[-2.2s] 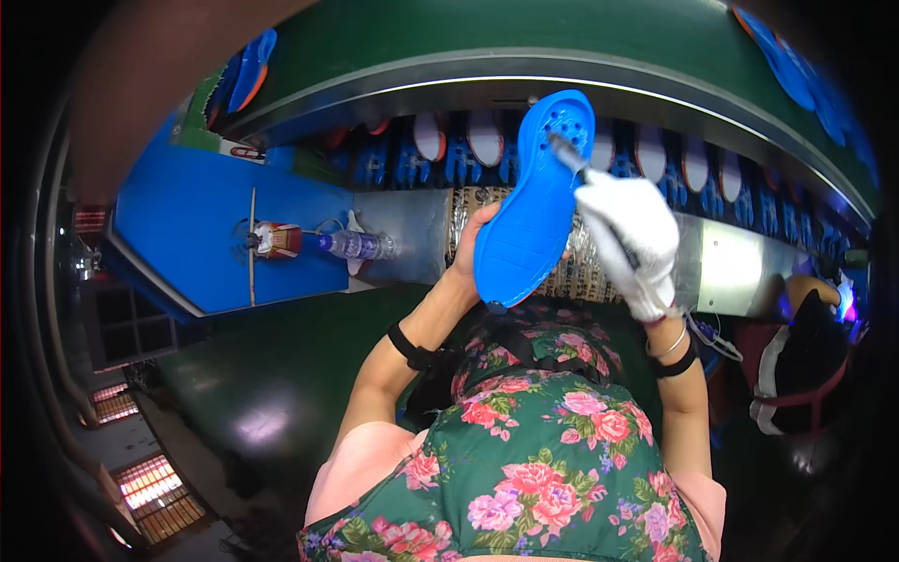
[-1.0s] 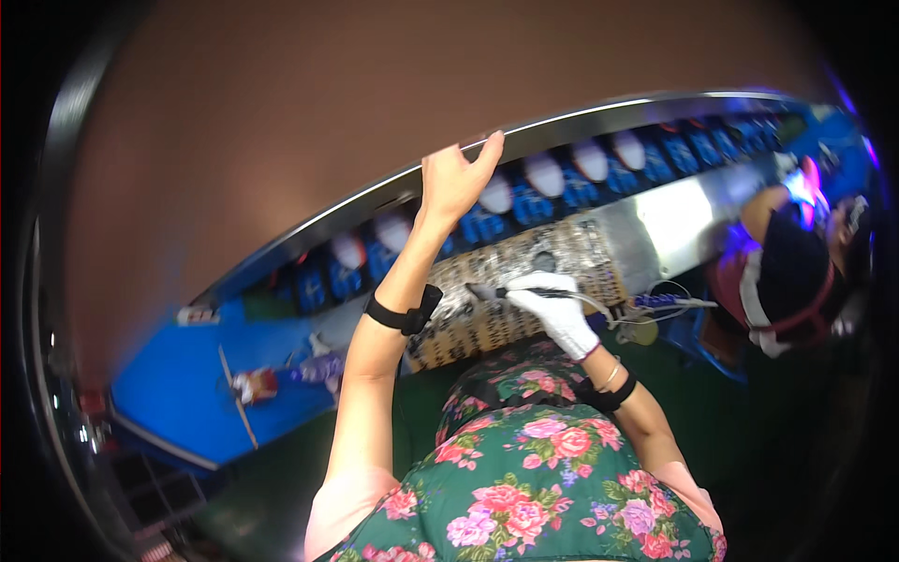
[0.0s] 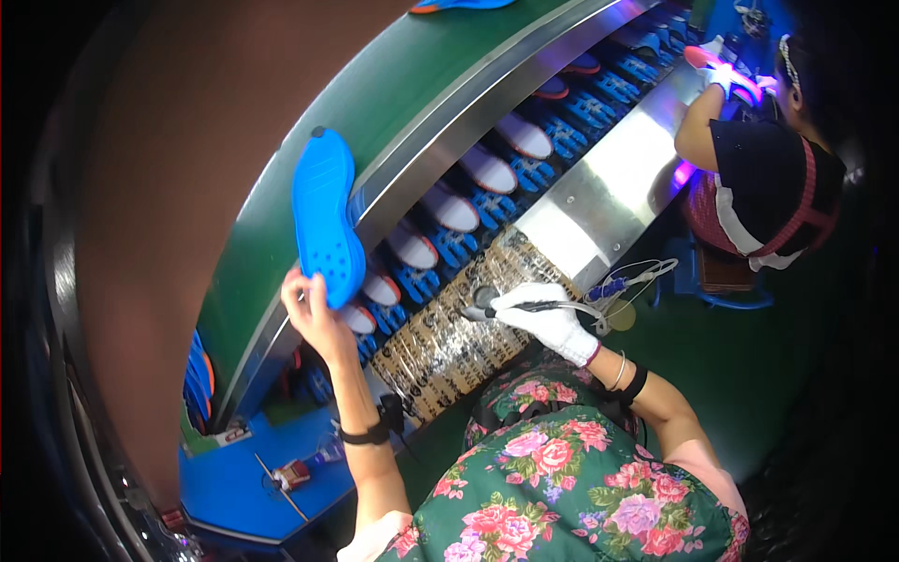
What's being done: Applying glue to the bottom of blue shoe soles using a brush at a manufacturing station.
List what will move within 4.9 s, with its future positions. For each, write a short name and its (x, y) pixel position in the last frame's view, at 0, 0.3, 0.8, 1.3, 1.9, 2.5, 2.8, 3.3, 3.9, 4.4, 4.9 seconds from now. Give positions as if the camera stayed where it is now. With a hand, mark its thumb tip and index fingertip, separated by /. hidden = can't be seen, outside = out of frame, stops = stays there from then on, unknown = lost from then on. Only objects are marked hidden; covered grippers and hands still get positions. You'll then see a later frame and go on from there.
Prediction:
glue brush: (503, 311) (470, 321) (375, 343) (362, 358) (370, 389) (391, 399) (397, 397) (416, 437) (423, 411) (423, 379) (383, 361)
blue shoe sole: (326, 218) (361, 317) (392, 355) (403, 357) (382, 354) (363, 361) (357, 366) (371, 357) (392, 354) (409, 359) (407, 348)
left hand: (319, 278)/(302, 270) (373, 335)/(355, 309) (337, 368)/(374, 316) (346, 372)/(386, 322) (327, 373)/(365, 320) (321, 383)/(375, 337) (316, 385)/(363, 338) (312, 359)/(373, 320) (337, 347)/(398, 320) (375, 367)/(395, 339) (373, 383)/(416, 338)
right hand: (503, 318)/(499, 309) (487, 326)/(479, 311) (412, 368)/(394, 353) (389, 376)/(376, 370) (401, 396)/(380, 394) (415, 418)/(395, 414) (422, 419)/(406, 414) (436, 440)/(416, 443) (437, 410)/(425, 402) (442, 384)/(433, 381) (412, 377)/(396, 370)

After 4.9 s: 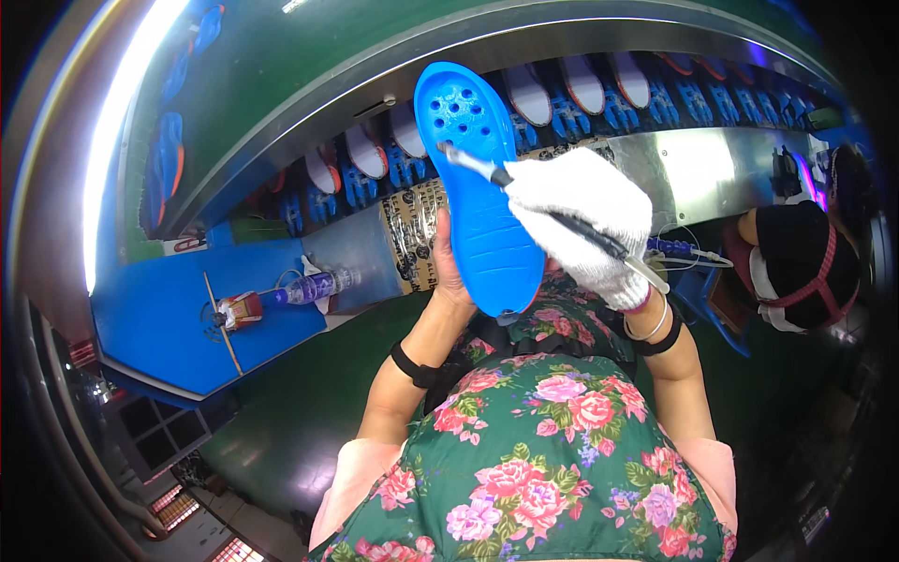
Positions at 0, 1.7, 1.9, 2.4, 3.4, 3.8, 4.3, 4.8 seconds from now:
glue brush: (503, 178) (471, 249) (480, 243) (470, 294) (451, 299) (462, 151) (492, 196) (471, 226)
blue shoe sole: (480, 190) (412, 163) (413, 159) (436, 163) (432, 159) (445, 203) (213, 192) hidden
left hand: (418, 213)/(490, 184) (363, 189)/(456, 141) (362, 180)/(456, 139) (368, 177)/(471, 155) (362, 176)/(458, 152) (398, 216)/(468, 202) (172, 239)/(223, 154) (188, 154)/(174, 159)
right hand: (529, 216)/(522, 196) (491, 271)/(483, 259) (492, 274)/(484, 261) (492, 325)/(477, 317) (470, 311)/(462, 302) (476, 183)/(462, 174) (506, 206)/(500, 189) (481, 233)/(478, 220)

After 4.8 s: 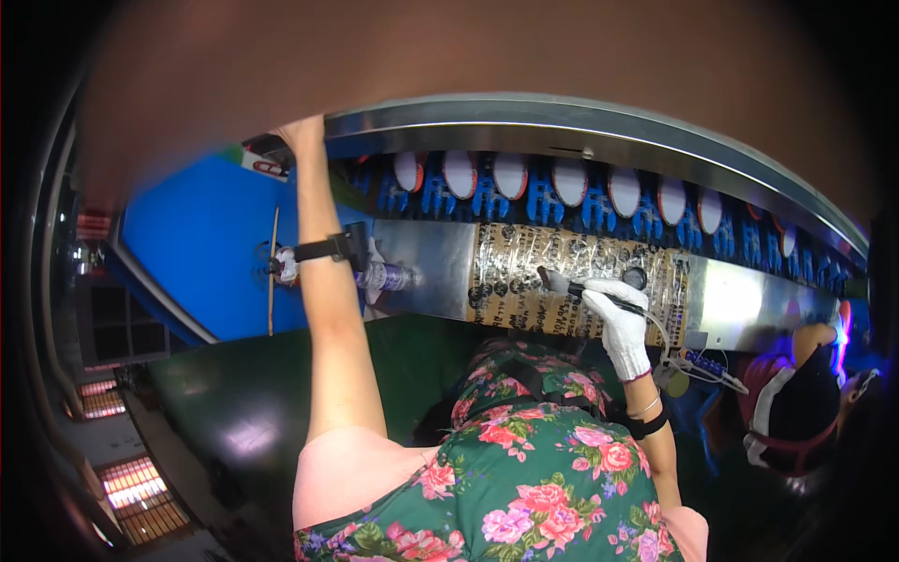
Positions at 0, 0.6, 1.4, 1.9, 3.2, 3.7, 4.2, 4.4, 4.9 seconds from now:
glue brush: (579, 289) (601, 285) (667, 306) (648, 299) (591, 222) (572, 286) (593, 290) (585, 294) (590, 322)
blue shoe sole: hidden hidden (761, 103) (545, 176) (557, 248) (549, 235) (545, 222) (541, 211) (535, 210)
left hand: (313, 78)/(288, 76) (611, 161)/(613, 100) (752, 105)/(738, 91) (547, 230)/(517, 170) (501, 217)/(559, 210) (492, 216)/(554, 205) (479, 206)/(574, 217) (479, 197)/(571, 205) (471, 185)/(559, 178)
right hand: (585, 299)/(587, 287) (603, 292)/(605, 284) (659, 310)/(661, 302) (650, 310)/(653, 298) (604, 250)/(608, 238) (582, 312)/(580, 297) (602, 313)/(606, 303) (584, 329)/(588, 314) (598, 342)/(602, 330)

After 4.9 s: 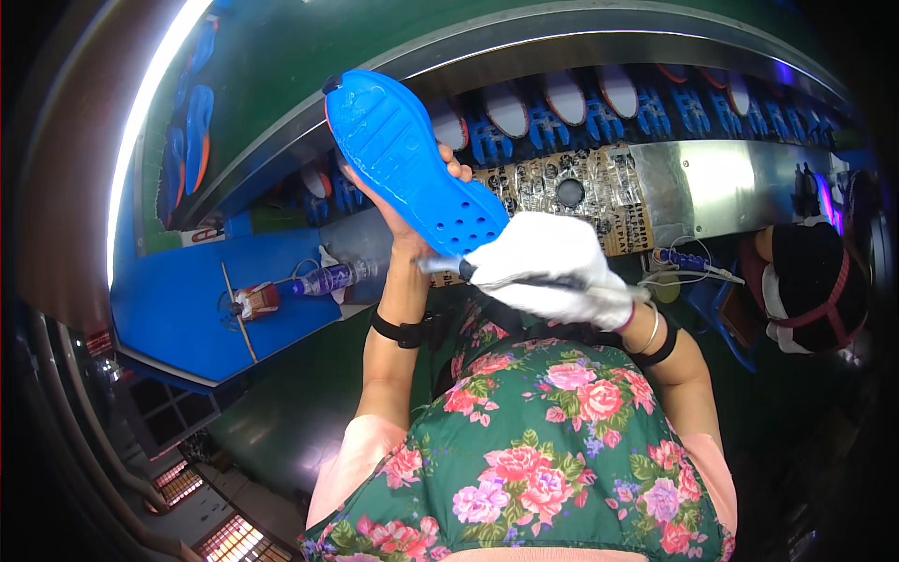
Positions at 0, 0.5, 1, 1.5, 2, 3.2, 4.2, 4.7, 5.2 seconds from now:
glue brush: (472, 270) (488, 249) (510, 268) (538, 212) (564, 227) (535, 187) (482, 297) (465, 265) (425, 321)
blue shoe sole: (410, 169) (438, 159) (473, 169) (518, 204) (515, 191) (507, 177) (443, 173) (428, 166) (417, 169)
left hand: (339, 174)/(424, 127) (361, 132)/(463, 118) (395, 129)/(500, 128) (491, 207)/(512, 190) (455, 227)/(534, 182) (474, 196)/(529, 172) (396, 190)/(490, 140) (356, 195)/(452, 139) (343, 186)/(454, 152)
right hand: (494, 288)/(484, 276) (510, 283)/(493, 269) (532, 279)/(525, 264) (555, 235)/(550, 222) (577, 249)/(576, 237) (561, 218)/(558, 197) (510, 321)/(492, 315) (488, 294)/(471, 289) (454, 344)/(436, 342)

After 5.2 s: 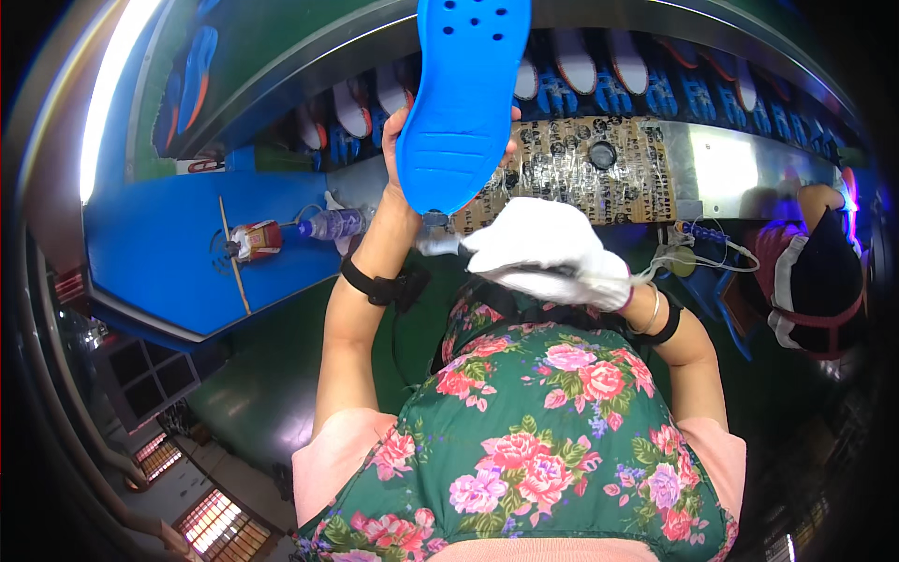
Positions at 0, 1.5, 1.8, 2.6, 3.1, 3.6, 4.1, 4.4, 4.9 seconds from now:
glue brush: (466, 246) (478, 161) (495, 163) (548, 178) (658, 170) (668, 167) (676, 165) (670, 168) (636, 179)
blue shoe sole: (464, 96) (366, 111) (235, 89) hidden hidden hidden hidden hidden hidden
left hand: (387, 100)/(498, 88) (299, 139)/(401, 100) (194, 115)/(253, 52) outside unknown
right hand: (493, 274)/(479, 267) (493, 176)/(488, 157) (509, 174)/(506, 158) (550, 182)/(549, 174) (655, 175)/(652, 165) unknown

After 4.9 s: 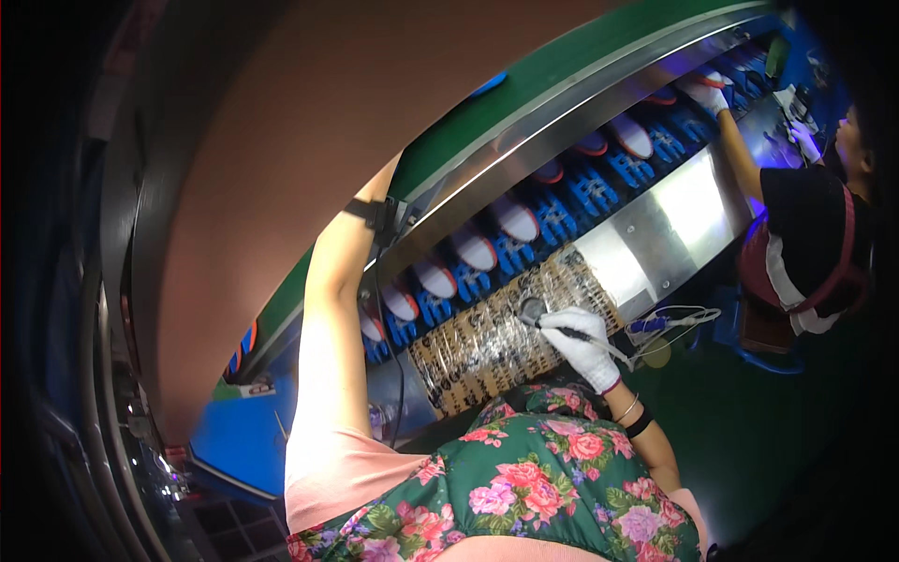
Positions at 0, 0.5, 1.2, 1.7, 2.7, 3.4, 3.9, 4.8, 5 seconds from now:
glue brush: (548, 326) (506, 349) (504, 355) (536, 342) (517, 340) (397, 364) (375, 338) (363, 369) (373, 365)
blue shoe sole: (435, 77) (320, 189) (296, 182) (287, 179) hidden hidden hidden hidden hidden
blue shoe sole: hidden hidden hidden hidden (324, 297) (412, 367) (423, 367) (405, 362) (404, 356)
left hand: (478, 77)/(477, 57) (332, 228)/(320, 212) (245, 234)/(247, 215) (354, 69)/(350, 61) (316, 342)/(329, 297) (403, 382)/(430, 353) (375, 359)/(416, 332) (358, 359)/(403, 328) (355, 354)/(394, 321)
right hand: (546, 332)/(547, 326) (511, 356)/(509, 349) (502, 359)/(502, 351) (533, 346)/(533, 339) (521, 347)/(519, 338) (412, 372)/(405, 357) (394, 363)/(378, 352) (383, 393)/(367, 385) (390, 387)/(378, 378)

